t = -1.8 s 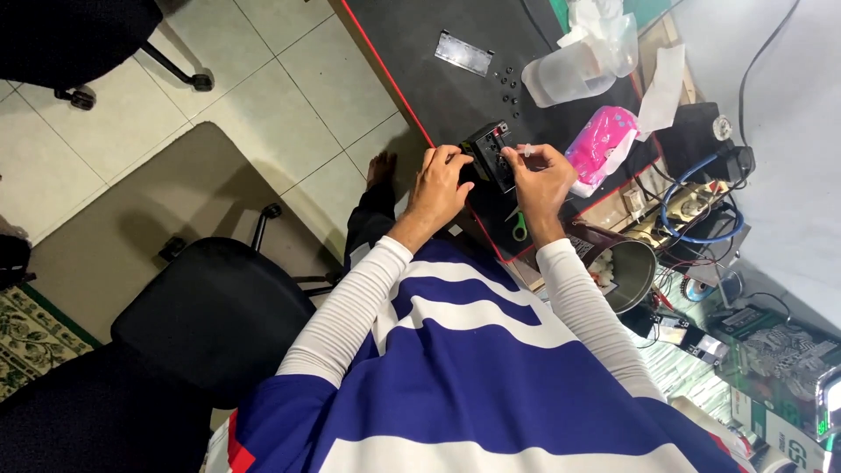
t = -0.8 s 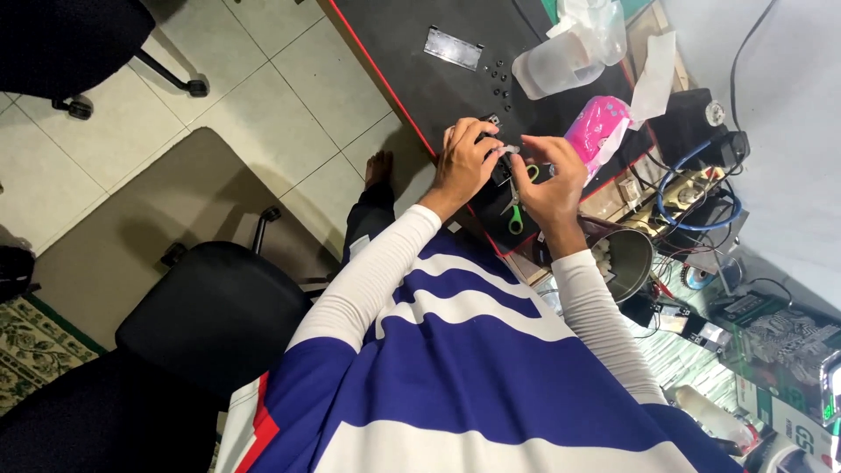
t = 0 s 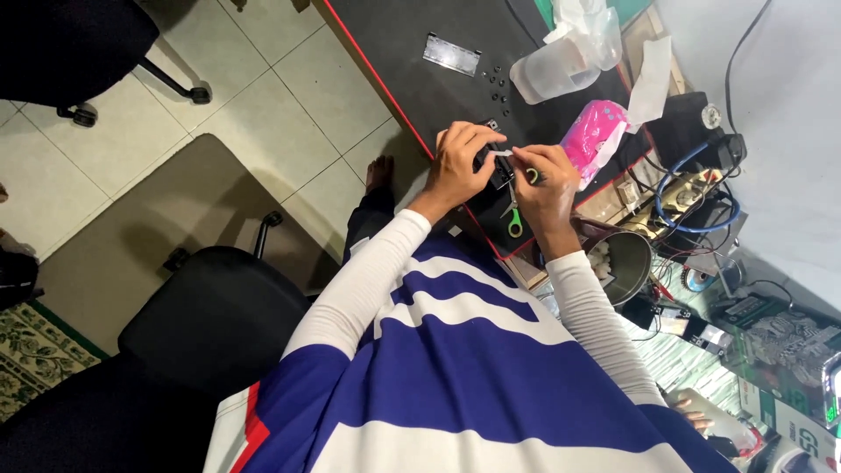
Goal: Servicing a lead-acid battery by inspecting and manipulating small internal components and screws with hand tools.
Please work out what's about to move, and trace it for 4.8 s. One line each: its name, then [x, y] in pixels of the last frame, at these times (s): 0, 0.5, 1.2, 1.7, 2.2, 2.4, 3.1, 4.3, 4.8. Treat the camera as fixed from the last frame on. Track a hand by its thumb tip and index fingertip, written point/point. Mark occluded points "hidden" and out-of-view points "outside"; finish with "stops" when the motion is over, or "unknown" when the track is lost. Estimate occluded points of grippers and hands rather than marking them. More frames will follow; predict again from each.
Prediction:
left hand: [495, 155]/[503, 141] [507, 149]/[506, 155] [507, 148]/[508, 151] [506, 149]/[506, 150] [504, 148]/[508, 148] [505, 147]/[519, 149] [508, 150]/[513, 156] stops
right hand: [512, 156]/[512, 152] [509, 154]/[510, 146] [508, 154]/[512, 151] [526, 150]/[525, 149] [523, 143]/[522, 145] [526, 146]/[524, 147] [520, 157]/[521, 159] [516, 158]/[518, 155] [523, 149]/[523, 153]

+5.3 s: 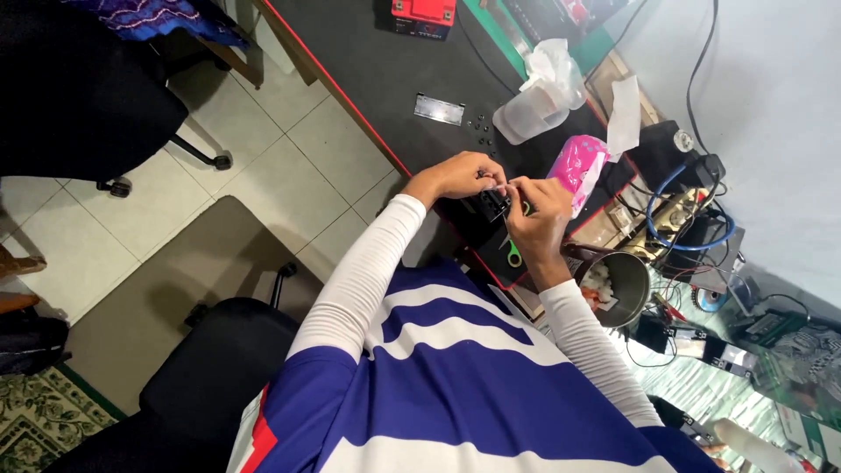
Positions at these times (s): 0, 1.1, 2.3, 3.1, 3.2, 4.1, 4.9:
small clear plastic syringe: [499, 188] [501, 187] [503, 188] [501, 186] [503, 186] [576, 313] [619, 348]
left hand: [501, 185]/[505, 189] [498, 186]/[502, 190] [501, 185]/[507, 190] [501, 185]/[507, 187] [497, 184]/[507, 185] [588, 303]/[584, 302] [665, 394]/[631, 343]
right hand: [506, 182]/[508, 187] [505, 185]/[502, 195] [512, 185]/[510, 187] [522, 189]/[549, 154] [540, 188]/[555, 162] [567, 264]/[552, 284] [600, 309]/[590, 322]

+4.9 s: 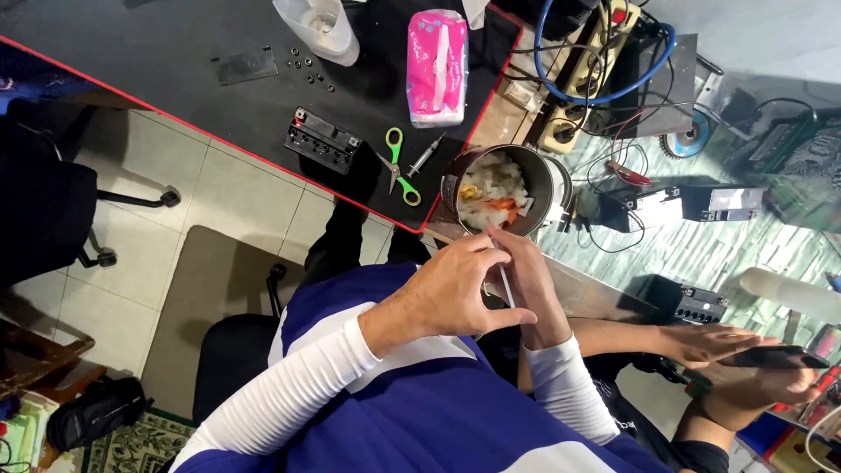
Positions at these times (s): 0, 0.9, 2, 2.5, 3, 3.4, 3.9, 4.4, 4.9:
small clear plastic syringe: [502, 272] [493, 267] [461, 257] [332, 222] [348, 125] [345, 129] [338, 133] [321, 133] [272, 138]
left hand: [529, 324]/[506, 265] [512, 287]/[497, 263] [465, 267]/[461, 259] [340, 243]/[332, 233] [336, 216]/[287, 154] [291, 172]/[251, 115] [320, 171]/[274, 119] [325, 177]/[295, 136] [289, 186]/[266, 163]
right hand: [488, 228]/[482, 247] [473, 255]/[483, 262] [471, 215]/[462, 227] [320, 209]/[312, 196] [327, 128]/[327, 120] [332, 132]/[331, 125] [329, 142]/[325, 133] [313, 142]/[304, 135] [289, 144]/[276, 113]

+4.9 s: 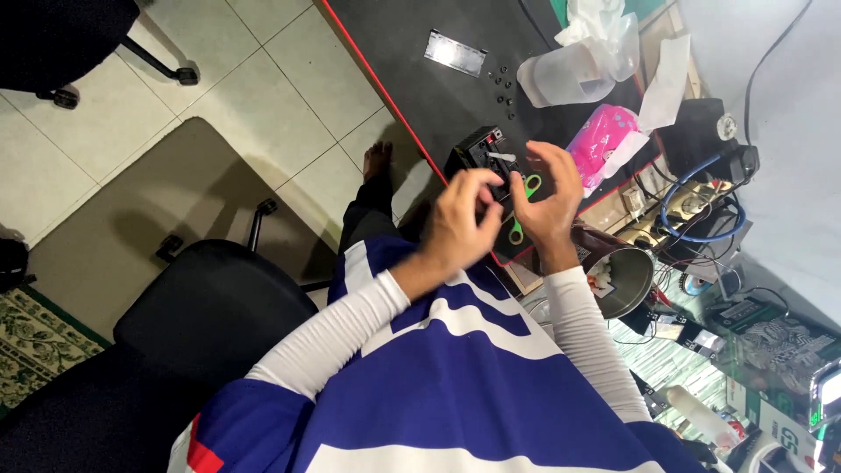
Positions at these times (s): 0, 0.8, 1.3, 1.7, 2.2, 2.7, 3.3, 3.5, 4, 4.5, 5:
left hand: [498, 206]/[499, 180] [497, 157]/[493, 157] [498, 157]/[493, 157] [509, 164]/[517, 159] [508, 149]/[501, 147] [506, 164]/[511, 153] stops
right hand: [512, 168]/[528, 143] [516, 159]/[509, 160] [528, 162]/[516, 166] [522, 161]/[518, 164] [526, 164]/[524, 169] [526, 167]/[524, 169] [528, 168]/[523, 173] [535, 166]/[529, 171] [536, 164]/[532, 175] [533, 170]/[524, 170] [520, 164]/[518, 167]

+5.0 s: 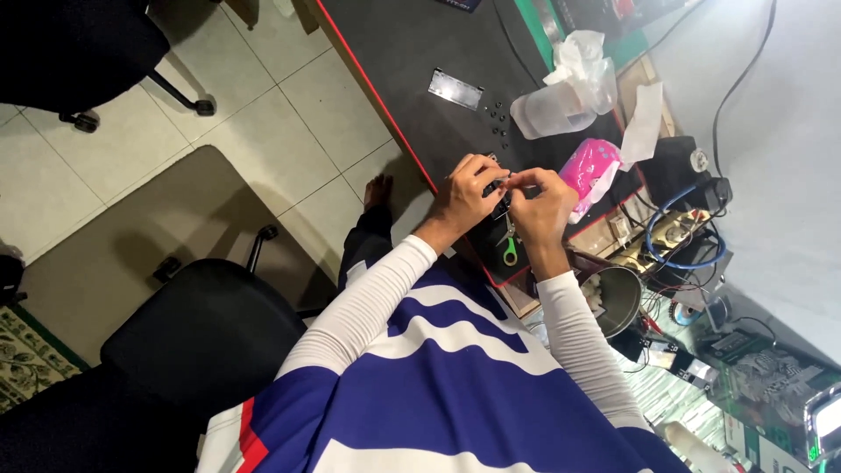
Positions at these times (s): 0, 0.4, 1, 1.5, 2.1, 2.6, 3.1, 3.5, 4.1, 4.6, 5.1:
left hand: [502, 187]/[505, 175] [499, 183]/[504, 174] [499, 185]/[503, 175] [500, 185]/[501, 176] [504, 183]/[503, 173] [504, 181]/[503, 172] [495, 183]/[503, 160] [493, 179]/[501, 143] [494, 180]/[500, 140] [494, 177]/[499, 140] [507, 194]/[503, 150]
right hand: [511, 184]/[510, 186] [503, 181]/[508, 170] [507, 179]/[510, 174] [507, 174]/[509, 196] [524, 163]/[526, 188] [522, 167]/[524, 191] [514, 172]/[514, 195] [526, 170]/[525, 194] [529, 168]/[525, 192] [518, 174]/[515, 197] [516, 174]/[513, 197]

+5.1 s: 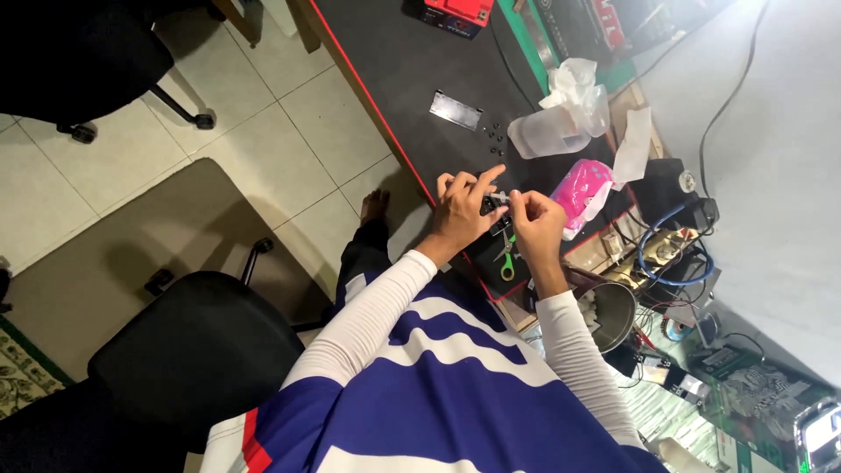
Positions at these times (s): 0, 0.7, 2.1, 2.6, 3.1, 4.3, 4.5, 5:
left hand: [506, 210]/[503, 168] [501, 202]/[505, 189] [499, 205]/[503, 190] [499, 205]/[504, 194] [499, 205]/[504, 193] [500, 207]/[502, 193] [501, 208]/[502, 194] [498, 199]/[506, 175]
right hand: [515, 191]/[512, 212] [530, 185]/[520, 208] [522, 181]/[519, 199] [528, 184]/[528, 204] [523, 196]/[530, 187] [522, 197]/[524, 200] [505, 201]/[504, 203] [506, 200]/[508, 193]

